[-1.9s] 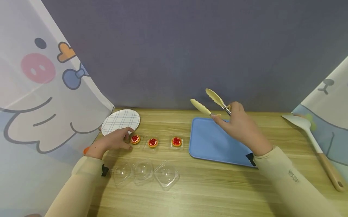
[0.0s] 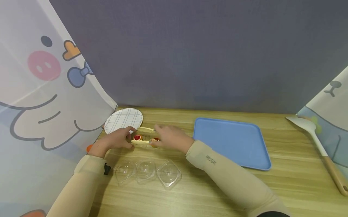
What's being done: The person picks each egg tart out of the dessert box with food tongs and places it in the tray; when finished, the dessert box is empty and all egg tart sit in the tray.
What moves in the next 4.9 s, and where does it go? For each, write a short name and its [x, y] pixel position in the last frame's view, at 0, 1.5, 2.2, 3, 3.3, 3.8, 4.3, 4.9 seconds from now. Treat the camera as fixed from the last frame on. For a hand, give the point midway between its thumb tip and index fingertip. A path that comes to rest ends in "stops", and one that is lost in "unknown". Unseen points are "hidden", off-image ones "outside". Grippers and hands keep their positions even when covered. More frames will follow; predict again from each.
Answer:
right hand: [152, 141] [142, 139] [142, 140] [142, 142] [142, 142] [143, 143] [143, 143] [147, 141]

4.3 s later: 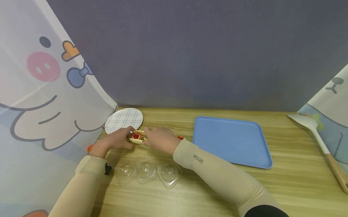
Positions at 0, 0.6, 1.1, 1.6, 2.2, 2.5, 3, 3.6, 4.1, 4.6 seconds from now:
cream-tipped food tongs: [143, 138] [146, 135] [156, 129] [175, 123] [186, 120] [194, 120] [208, 122] [217, 126] stops
egg tart with red topping: [136, 137] [139, 134] [149, 126] [167, 120] [179, 117] [186, 117] [199, 119] [209, 123] stops
right hand: [143, 143] [148, 141] [157, 133] [176, 126] [189, 123] [198, 125] [211, 127] [221, 129] [223, 133] [224, 135]

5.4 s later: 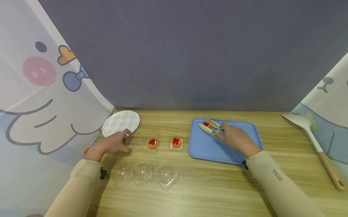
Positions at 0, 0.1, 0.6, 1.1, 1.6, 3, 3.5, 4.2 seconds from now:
cream-tipped food tongs: [214, 128] [214, 127] [214, 128] [214, 127] [207, 128] [196, 130] [188, 132] [171, 142]
left hand: [129, 145] [129, 145] [128, 145] [128, 145] [128, 145] [141, 142] [143, 143] [145, 146]
right hand: [220, 135] [220, 135] [220, 133] [218, 133] [213, 136] [201, 138] [194, 142] [174, 148]

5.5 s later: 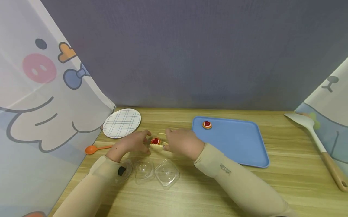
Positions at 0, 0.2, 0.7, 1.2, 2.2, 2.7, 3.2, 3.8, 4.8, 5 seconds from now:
cream-tipped food tongs: [163, 142] [163, 142] [161, 142] [161, 142] [161, 141] [160, 142] [160, 142] [160, 142] [165, 138] [168, 136]
egg tart with red topping: [156, 142] [156, 142] [155, 142] [155, 142] [155, 142] [154, 143] [154, 143] [154, 142] [157, 137] [159, 135]

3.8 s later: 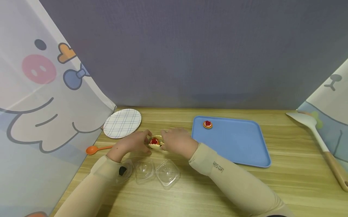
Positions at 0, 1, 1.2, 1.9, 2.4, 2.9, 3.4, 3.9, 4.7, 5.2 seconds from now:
cream-tipped food tongs: [160, 142] [165, 138] [168, 136] [182, 131] [193, 127] [209, 124] [223, 124] [230, 125] [231, 127] [230, 128]
egg tart with red topping: [154, 142] [158, 137] [160, 135] [173, 129] [184, 125] [199, 121] [213, 121] [221, 122] [223, 124] [222, 125]
right hand: [161, 146] [168, 143] [171, 143] [186, 136] [199, 133] [215, 131] [230, 132] [239, 132] stops

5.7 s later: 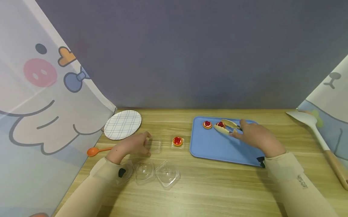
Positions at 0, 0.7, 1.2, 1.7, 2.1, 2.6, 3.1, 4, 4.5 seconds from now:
cream-tipped food tongs: [231, 128] [231, 129] [232, 127] [221, 127] [212, 128] [198, 133] [190, 140] [187, 140] [185, 140]
left hand: [148, 148] [148, 148] [144, 145] [160, 139] [166, 138] [171, 140] [173, 142] stops
right hand: [238, 132] [240, 132] [240, 133] [229, 135] [218, 137] [204, 139] [196, 147] [191, 145] [191, 146]

